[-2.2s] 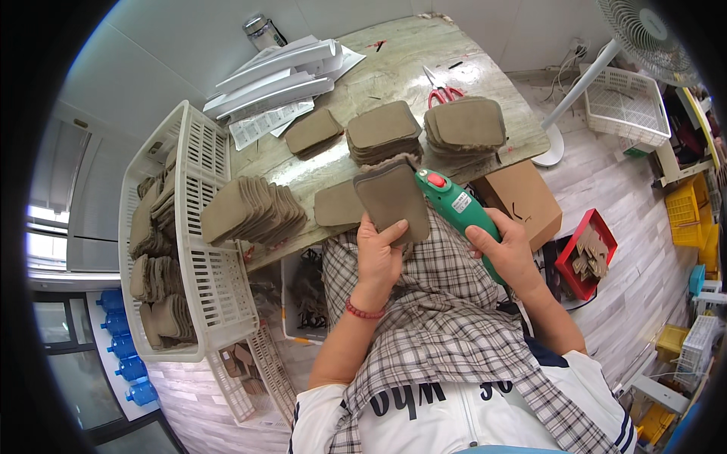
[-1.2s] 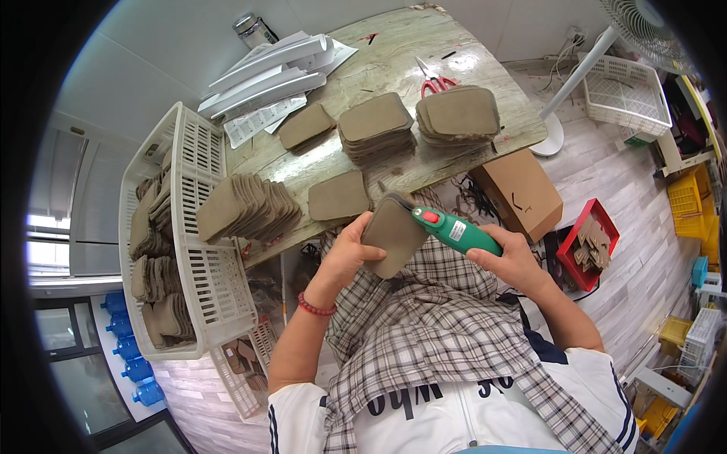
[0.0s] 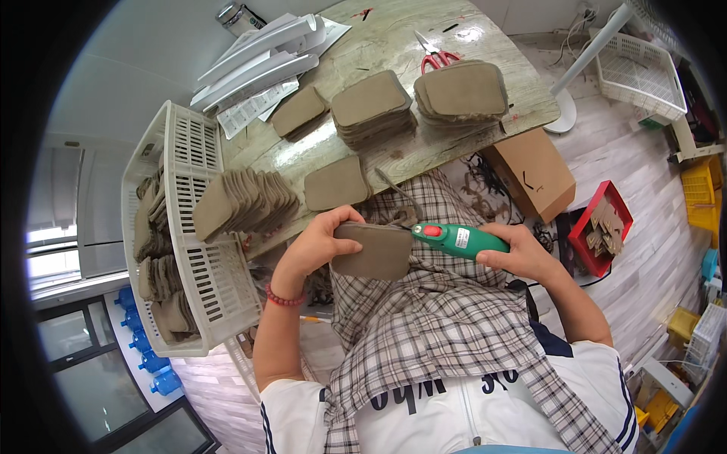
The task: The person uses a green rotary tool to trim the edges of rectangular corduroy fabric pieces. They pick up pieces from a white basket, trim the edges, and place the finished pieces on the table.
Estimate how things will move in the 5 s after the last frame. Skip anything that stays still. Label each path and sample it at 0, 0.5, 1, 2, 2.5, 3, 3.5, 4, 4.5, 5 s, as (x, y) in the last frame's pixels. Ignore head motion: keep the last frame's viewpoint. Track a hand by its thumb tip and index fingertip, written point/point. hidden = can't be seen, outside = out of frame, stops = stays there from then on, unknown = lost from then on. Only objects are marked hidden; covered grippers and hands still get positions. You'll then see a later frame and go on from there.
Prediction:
green rotary cutting tool: (463, 239) (474, 237) (469, 244) (451, 237) (455, 209) (463, 215) (457, 199) (437, 192) (441, 182) (451, 176)
brown corduroy fabric piece: (371, 251) (370, 236) (376, 240) (397, 251) (331, 186) stops
brown corduroy fabric piece: (369, 98) (369, 98) (369, 98) (369, 98) (369, 98) (373, 100) (320, 121) (322, 142) (350, 152) (376, 172)
left hand: (359, 250)/(363, 229) (352, 222)/(353, 212) (358, 224)/(359, 215) (385, 235)/(387, 226) (311, 183)/(303, 171) (355, 123)/(349, 91) (332, 138)/(316, 131) (347, 156)/(325, 145) (374, 168)/(353, 152) (397, 192)/(377, 168)
right hand: (478, 258)/(472, 240) (487, 260)/(487, 243) (483, 265)/(483, 244) (469, 259)/(468, 237) (466, 231)/(465, 221) (472, 236)/(475, 222) (464, 223)/(467, 209) (444, 219)/(448, 205) (449, 209)/(452, 201) (458, 203)/(459, 191)

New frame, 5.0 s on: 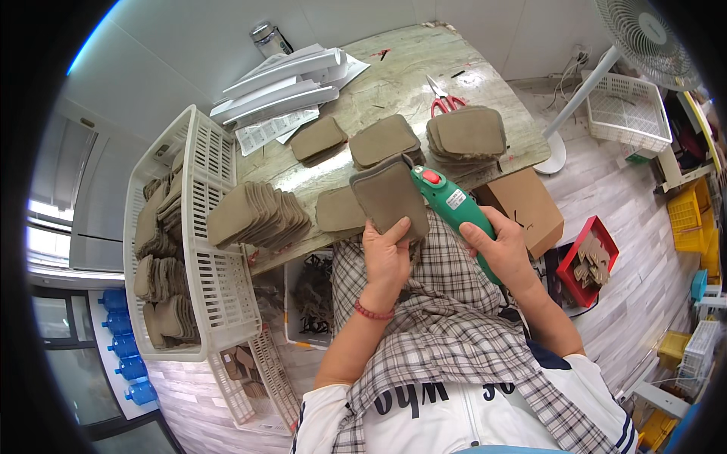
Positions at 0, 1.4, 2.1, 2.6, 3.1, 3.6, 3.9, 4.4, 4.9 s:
green rotary cutting tool: (457, 205) (466, 238) (469, 256) (462, 256) (448, 249) (469, 237) (466, 241) (462, 238) (453, 221)
brown corduroy fabric piece: (390, 200) (405, 248) (391, 241) (408, 248) (415, 265) (354, 202) stops
brown corduroy fabric piece: (383, 138) (383, 138) (383, 138) (383, 138) (383, 138) (383, 138) (383, 138) (390, 144) (333, 158)
left hand: (407, 219)/(390, 197) (389, 268)/(399, 230) (371, 233)/(372, 227) (392, 241)/(394, 233) (402, 257)/(406, 248) (332, 196)/(319, 171) (371, 157)/(355, 132) (369, 160)/(360, 137) (349, 172)/(334, 160)
right hand: (463, 228)/(462, 219) (478, 256)/(476, 250) (482, 272)/(478, 261) (476, 275)/(475, 262) (464, 266)/(461, 255) (479, 255)/(477, 250) (475, 258)/(477, 251) (471, 258)/(473, 254) (459, 244)/(461, 234)

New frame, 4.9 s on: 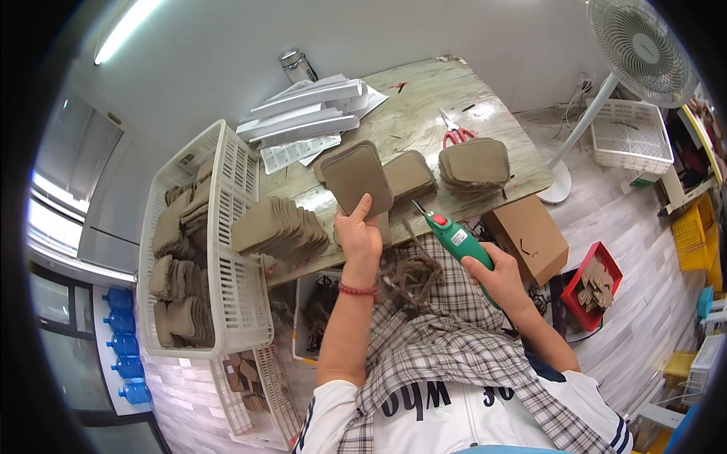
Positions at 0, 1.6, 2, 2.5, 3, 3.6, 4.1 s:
green rotary cutting tool: (460, 242) (469, 236) (474, 257) (465, 257) (469, 265) (470, 271) (462, 270)
brown corduroy fabric piece: (357, 179) (399, 229) (397, 246) (411, 261) (396, 266) (399, 261) (417, 277)
left hand: (368, 195)/(354, 183) (409, 246)/(399, 227) (387, 267)/(390, 236) (400, 282)/(407, 251) (380, 269)/(384, 254) (385, 254)/(387, 246) (408, 269)/(410, 261)
right hand: (465, 262)/(467, 254) (474, 253)/(474, 246) (484, 276)/(486, 259) (474, 276)/(475, 266) (482, 280)/(480, 277) (483, 286)/(480, 278) (475, 286)/(474, 276)

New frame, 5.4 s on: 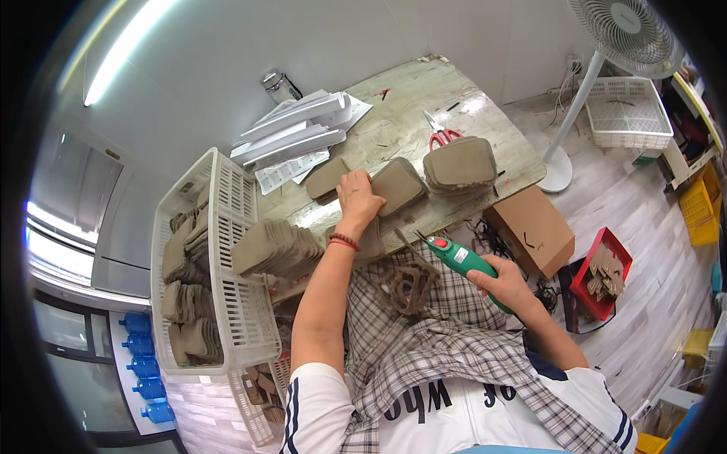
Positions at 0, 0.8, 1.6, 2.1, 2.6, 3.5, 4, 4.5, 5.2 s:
green rotary cutting tool: (462, 259) (439, 248) (444, 237) (458, 241) (463, 263) (459, 274) (456, 276) (445, 271) (463, 256)
brown corduroy fabric piece: (395, 184) (345, 208) (380, 220) (387, 240) (392, 261) (376, 274) (390, 278) (404, 294) (348, 242)
left hand: (381, 198)/(370, 181) (358, 220)/(344, 211) (396, 234)/(382, 220) (394, 255)/(386, 234) (386, 276)/(386, 249) (367, 263)/(366, 253) (383, 265)/(383, 257) (402, 280)/(404, 269) (362, 205)/(351, 180)
right hand: (470, 274)/(474, 274) (444, 268)/(447, 258) (448, 258)/(452, 249) (466, 261)/(466, 250) (473, 284)/(476, 261) (471, 289)/(469, 280) (469, 292)/(468, 279) (459, 285)/(457, 277) (472, 272)/(472, 269)

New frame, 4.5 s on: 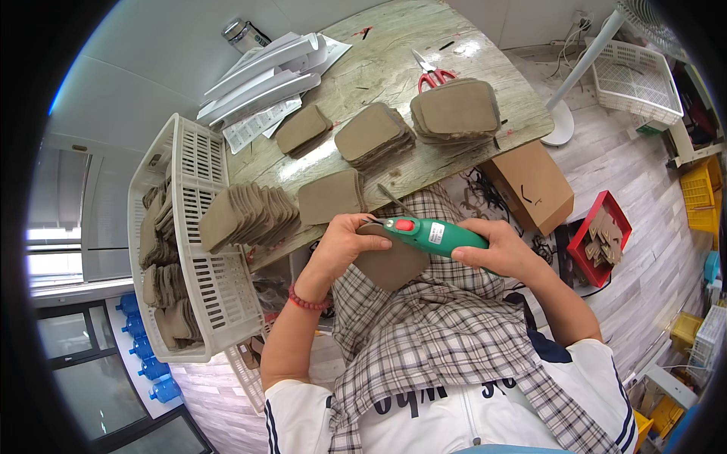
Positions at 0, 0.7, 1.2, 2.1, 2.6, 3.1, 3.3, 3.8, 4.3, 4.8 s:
green rotary cutting tool: (438, 236) (459, 216) (455, 214) (433, 211) (439, 197) (455, 202) (469, 213) (461, 222) (468, 223) (471, 231)
brown corduroy fabric piece: (391, 259) (326, 198) stops
brown corduroy fabric piece: (368, 132) (368, 132) (344, 124) (321, 174) (354, 181) (359, 205) (364, 210) (384, 227) (384, 237) (378, 226)
left hand: (388, 245)/(391, 231) (342, 155)/(328, 128) (339, 134)/(325, 127) (355, 181)/(331, 166) (384, 194)/(362, 174) (378, 216)/(363, 190) (369, 225)/(362, 192) (381, 242)/(381, 205) (372, 240)/(374, 218) (361, 209)/(361, 200)
right hand: (454, 255)/(452, 242) (469, 236)/(469, 231) (464, 235)/(464, 226) (439, 237)/(443, 222) (443, 224)/(448, 211) (465, 229)/(466, 213) (478, 238)/(479, 218) (473, 247)/(476, 226) (480, 243)/(477, 234) (485, 252)/(482, 239)

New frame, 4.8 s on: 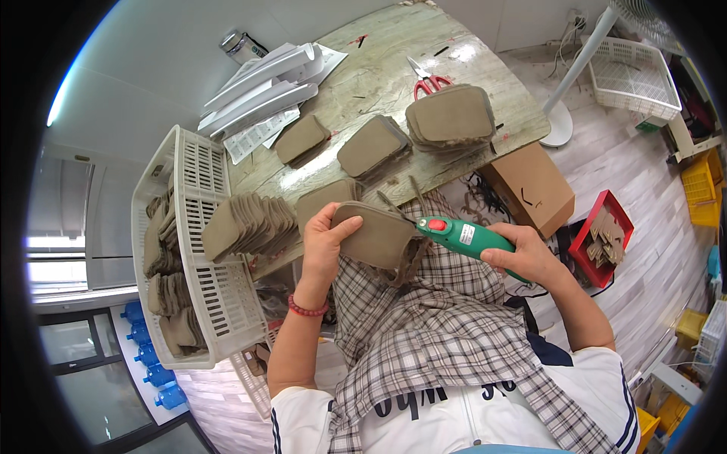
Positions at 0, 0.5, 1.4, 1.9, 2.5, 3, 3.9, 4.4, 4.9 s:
green rotary cutting tool: (468, 237) (460, 236) (462, 216) (461, 217) (449, 206) (436, 199) (441, 199) (453, 189) (473, 216)
brown corduroy fabric piece: (374, 235) (397, 247) (321, 223) stops
brown corduroy fabric piece: (370, 145) (370, 145) (370, 145) (365, 137) (356, 139) (301, 154) (347, 168) (371, 183) (368, 210)
left hand: (359, 218)/(359, 209) (386, 228)/(387, 219) (351, 160)/(340, 137) (353, 153)/(338, 143) (346, 140)/(336, 131) (325, 161)/(306, 151) (377, 179)/(355, 161) (394, 199)/(373, 176) (371, 223)/(363, 191)
right hand: (482, 257)/(480, 245) (476, 257)/(474, 242) (472, 236)/(475, 234) (469, 237)/(471, 231) (456, 228)/(459, 222) (442, 225)/(447, 212) (446, 225)/(451, 212) (456, 215)/(458, 203) (484, 242)/(483, 224)

